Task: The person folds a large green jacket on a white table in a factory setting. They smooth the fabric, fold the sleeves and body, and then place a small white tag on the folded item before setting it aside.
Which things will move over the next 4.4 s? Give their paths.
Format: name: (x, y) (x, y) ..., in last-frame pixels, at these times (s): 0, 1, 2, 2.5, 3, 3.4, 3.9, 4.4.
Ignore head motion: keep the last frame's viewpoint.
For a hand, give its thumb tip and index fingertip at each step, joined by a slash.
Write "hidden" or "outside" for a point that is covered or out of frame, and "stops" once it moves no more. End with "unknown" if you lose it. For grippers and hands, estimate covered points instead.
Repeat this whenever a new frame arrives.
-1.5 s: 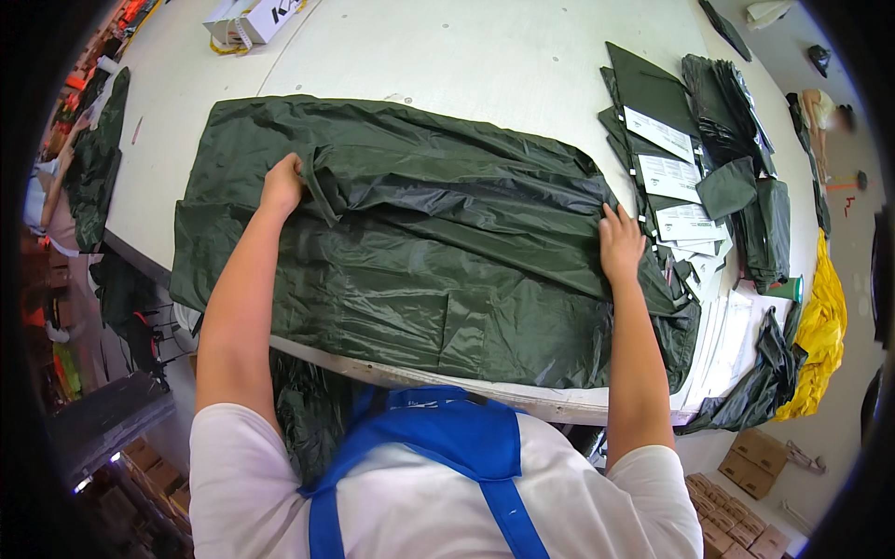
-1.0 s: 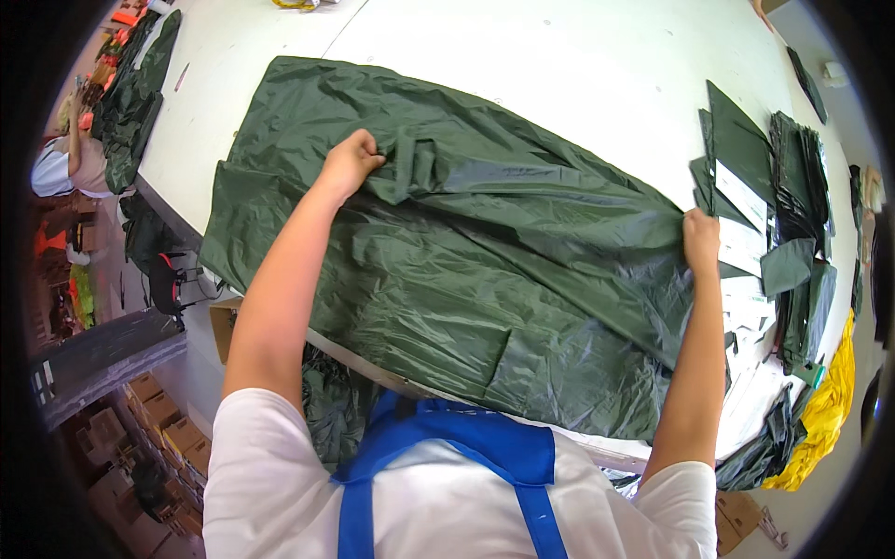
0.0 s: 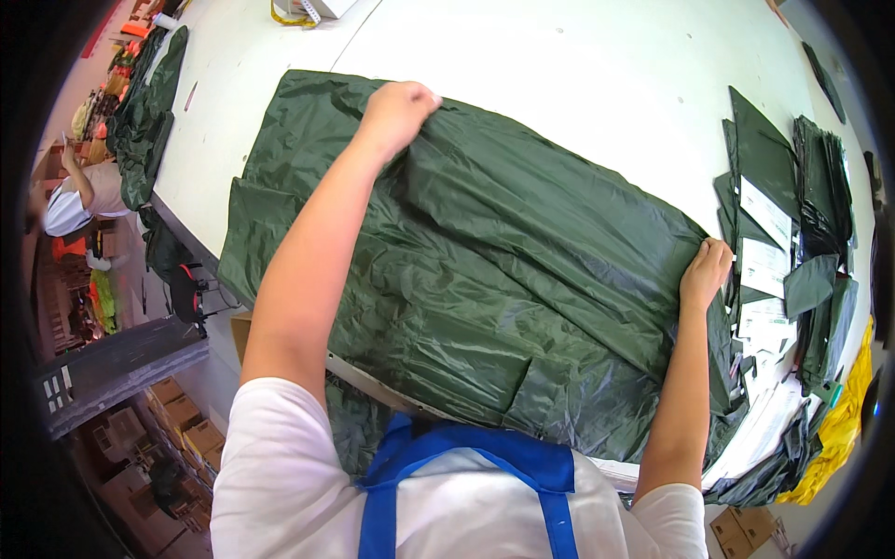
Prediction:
dark green jacket: (468, 266) (456, 313) (528, 333) (478, 338) (425, 313) (428, 359) (678, 408) (662, 430)
left hand: (437, 103)/(432, 103) (375, 196)/(376, 188) unknown
right hand: (706, 243)/(709, 241) (707, 417)/(715, 416) (729, 397)/(732, 390) (528, 406)/(545, 371) (537, 401)/(551, 369) (477, 404)/(517, 372) (482, 427)/(484, 407) (643, 462)/(643, 450)

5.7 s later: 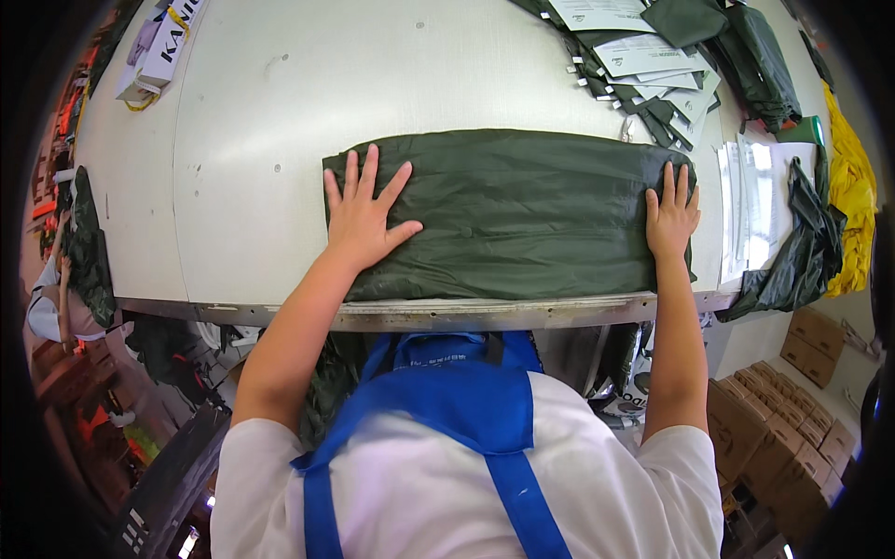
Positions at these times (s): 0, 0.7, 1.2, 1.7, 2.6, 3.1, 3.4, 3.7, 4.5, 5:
dark green jacket: (506, 214) (517, 225) (643, 229) (637, 225) (514, 205) (475, 236) (462, 249) (463, 235) (425, 291) (517, 255)
left hand: (421, 229)/(409, 169) (343, 240)/(337, 214) (594, 251)/(562, 192) (585, 238)/(531, 197) (488, 243)/(480, 212) (418, 265)/(442, 248) (415, 293)/(433, 268) (451, 286)/(443, 255) (386, 240)/(383, 206) (509, 48)/(518, 28)
right hand: (650, 188)/(669, 163) (546, 205)/(557, 173) (600, 210)/(589, 185) (625, 317)/(613, 290) (555, 279)/(565, 278) (556, 239)/(547, 216) (537, 253)/(527, 239) (532, 237)/(526, 208) (530, 331)/(507, 260) (578, 339)/(580, 285)

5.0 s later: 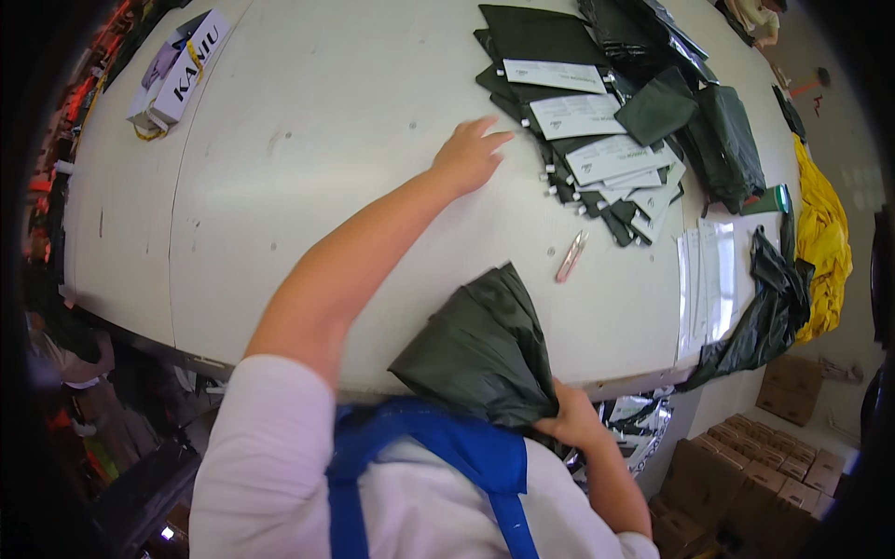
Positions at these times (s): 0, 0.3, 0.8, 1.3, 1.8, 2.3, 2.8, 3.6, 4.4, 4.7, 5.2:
dark green jacket: (482, 352) (504, 349) (582, 301) (442, 244) (438, 249) (433, 349) (426, 326) (436, 346) (451, 340) (438, 329) (427, 361)
green pouch with white label: (543, 48) (543, 48) (395, 214) (338, 271) (339, 263) (345, 240) (327, 242) (325, 274) (408, 235) (396, 225) (400, 263)
left hand: (492, 160)/(502, 139) (512, 94)/(516, 82) (354, 312)/(362, 303) (390, 377)/(380, 341) (390, 347)/(371, 312) (344, 301)/(348, 284) (331, 318)/(337, 305) (402, 294)/(399, 291) (378, 367)/(345, 325) (395, 345)/(377, 305) (393, 386)/(395, 335)
right hand: (534, 423)/(538, 376) (544, 417)/(549, 383) (584, 371)/(589, 337) (464, 303)/(459, 277) (456, 300)/(457, 274) (513, 388)/(491, 346) (480, 372)/(478, 319) (474, 386)/(469, 330) (466, 361)/(491, 307) (453, 351)/(474, 302) (426, 333)/(463, 293)

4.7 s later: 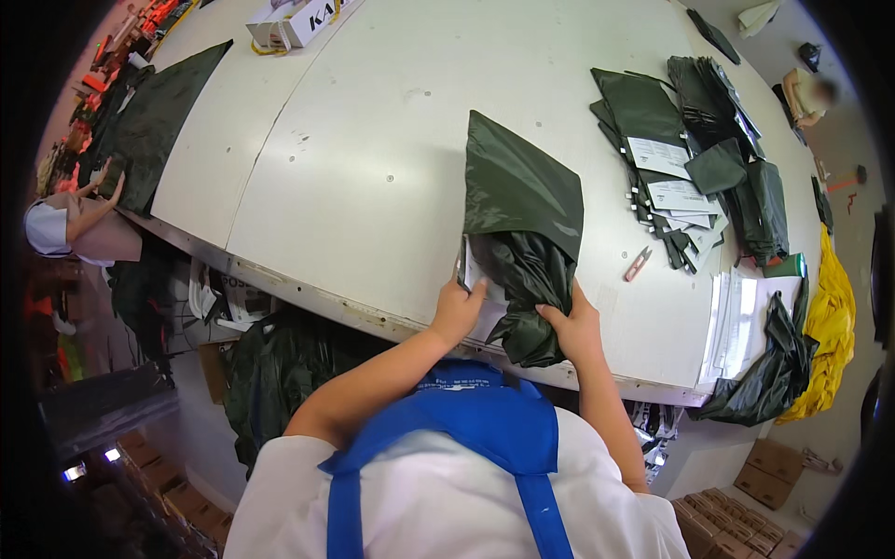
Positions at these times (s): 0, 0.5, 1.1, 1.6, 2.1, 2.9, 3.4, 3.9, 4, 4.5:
dark green jacket: (531, 286) (512, 315) (497, 312) (494, 319) (483, 326) (471, 341) (475, 336) (472, 328) (476, 330) (482, 328)
green pouch with white label: (520, 189) (517, 220) (493, 220) (487, 228) (471, 234) (459, 232) (486, 245) (491, 234) (490, 237) (479, 237)
left hand: (483, 296)/(477, 256) (474, 332)/(487, 287) (473, 309)/(476, 266) (461, 320)/(457, 267) (457, 315)/(429, 272) (524, 280)/(523, 278) (447, 302)/(421, 266) (456, 314)/(454, 269) (457, 317)/(454, 274) (444, 331)/(441, 283)
right hand: (544, 306)/(566, 270) (525, 285)/(556, 263) (502, 269)/(509, 256) (510, 257)/(510, 231) (488, 262)/(487, 233) (476, 282)/(479, 251) (488, 270)/(500, 238) (455, 242)/(467, 205) (451, 239)/(464, 203) (514, 299)/(519, 280)

